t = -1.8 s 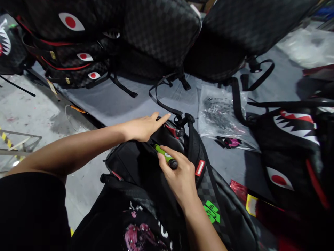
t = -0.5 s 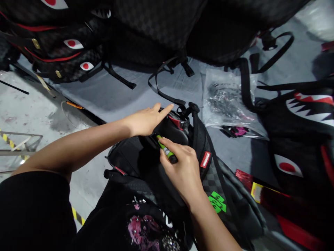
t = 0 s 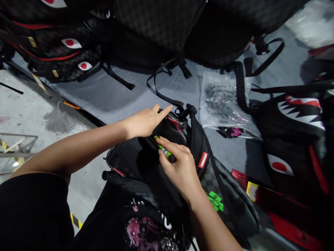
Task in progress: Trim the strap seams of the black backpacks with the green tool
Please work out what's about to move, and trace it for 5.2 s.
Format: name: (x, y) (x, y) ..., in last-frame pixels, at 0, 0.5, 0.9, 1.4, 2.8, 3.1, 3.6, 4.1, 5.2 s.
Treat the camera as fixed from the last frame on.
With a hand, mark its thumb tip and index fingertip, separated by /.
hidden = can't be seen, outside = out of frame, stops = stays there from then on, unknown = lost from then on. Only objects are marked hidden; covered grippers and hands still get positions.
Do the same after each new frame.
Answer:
green pen-shaped tool: (164, 149) (162, 147) (167, 151) (163, 149) (181, 152) (181, 151) (171, 146) (253, 142) hidden
black checkered shark backpack: (178, 178) (177, 176) (176, 176) (175, 176) (181, 174) (181, 173) (179, 171) (178, 167) (193, 173)
left hand: (150, 126)/(172, 107) (149, 126)/(171, 107) (149, 125)/(171, 107) (149, 125)/(171, 106) (161, 148)/(156, 135) (160, 148)/(155, 138) (156, 151)/(153, 138) (154, 125)/(152, 105) (168, 122)/(169, 104)
right hand: (162, 150)/(155, 141) (159, 149)/(151, 141) (162, 150)/(156, 141) (160, 149)/(155, 139) (179, 149)/(176, 144) (178, 147)/(175, 143) (169, 145)/(166, 141) (249, 143)/(245, 137) (227, 138)/(220, 135)

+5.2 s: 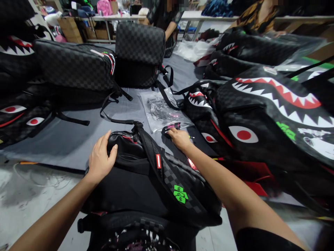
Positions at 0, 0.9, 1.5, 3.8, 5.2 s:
black checkered shark backpack: (149, 178) (137, 203) (132, 192) hidden (60, 18)
small black and pink tag: (171, 129) (149, 142) (125, 158) hidden hidden
left hand: (115, 145)/(111, 131) (124, 181)/(126, 182) (111, 169)/(110, 165) unknown
right hand: (172, 135)/(169, 134) (146, 182)/(138, 181) (137, 158)/(132, 157) (104, 82)/(86, 58) unknown

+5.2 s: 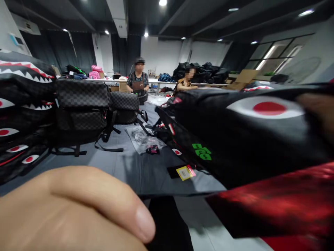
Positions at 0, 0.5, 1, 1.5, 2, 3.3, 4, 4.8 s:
green pen-shaped tool: hidden (166, 194) (120, 179) (144, 177) (149, 199) (146, 170) (145, 169) (144, 167)
black checkered shark backpack: hidden (118, 204) (111, 188) (121, 192) (118, 182) (111, 177) (108, 178) (106, 177)

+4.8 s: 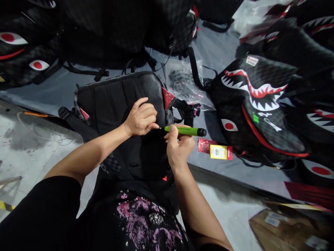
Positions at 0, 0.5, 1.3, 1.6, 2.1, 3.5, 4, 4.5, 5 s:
green pen-shaped tool: (184, 130) (183, 130) (183, 131) (184, 131) (183, 131) (180, 134) (181, 139) (182, 139) (182, 136)
black checkered shark backpack: (125, 127) (125, 125) (127, 121) (128, 121) (127, 121) (126, 120) (126, 120) (126, 124) (125, 124)
right hand: (171, 124)/(168, 128) (171, 125)/(167, 128) (172, 125)/(167, 131) (172, 125)/(166, 131) (172, 125)/(166, 131) (166, 130)/(168, 127) (166, 135)/(167, 131) (167, 132)/(168, 130) (166, 131)/(168, 128)

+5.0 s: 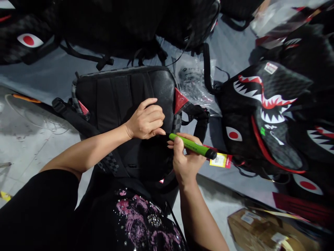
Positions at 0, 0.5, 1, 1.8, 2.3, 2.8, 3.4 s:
green pen-shaped tool: (192, 146) (188, 148) (193, 192) (202, 188) (155, 168) (153, 166) (158, 174)
black checkered shark backpack: (129, 124) (130, 124) (135, 142) (179, 210) (165, 193) (164, 184) (173, 180)
left hand: (166, 135)/(158, 126) (166, 133)/(158, 125) (174, 143)/(150, 124) (159, 159)/(139, 150) (158, 105)/(149, 104) (164, 105)/(153, 105) (136, 159)/(128, 146)
right hand: (174, 137)/(176, 134) (175, 138)/(178, 134) (177, 182)/(184, 170) (182, 178)/(190, 182) (149, 164)/(144, 156) (146, 164)/(139, 160) (151, 171)/(145, 173)

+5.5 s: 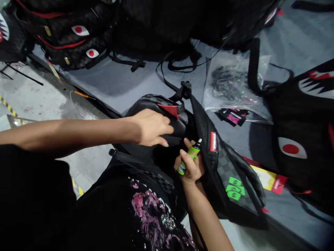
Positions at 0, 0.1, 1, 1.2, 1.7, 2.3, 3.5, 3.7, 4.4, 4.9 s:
green pen-shaped tool: (189, 158) (189, 156) (191, 138) (182, 133) (177, 129) (172, 115) (179, 141) (173, 136) (180, 154) (185, 148)
black checkered shark backpack: (185, 157) (187, 157) (170, 149) (160, 145) (156, 143) (149, 142) (184, 157) (185, 156) (178, 156) (176, 154)
left hand: (169, 144)/(165, 136) (166, 140)/(165, 131) (168, 136)/(169, 140) (168, 137)/(169, 140) (166, 140)/(168, 141) (154, 142)/(155, 134) (168, 117)/(187, 89) (165, 114)/(186, 90) (162, 125)/(193, 98) (167, 121)/(194, 98)

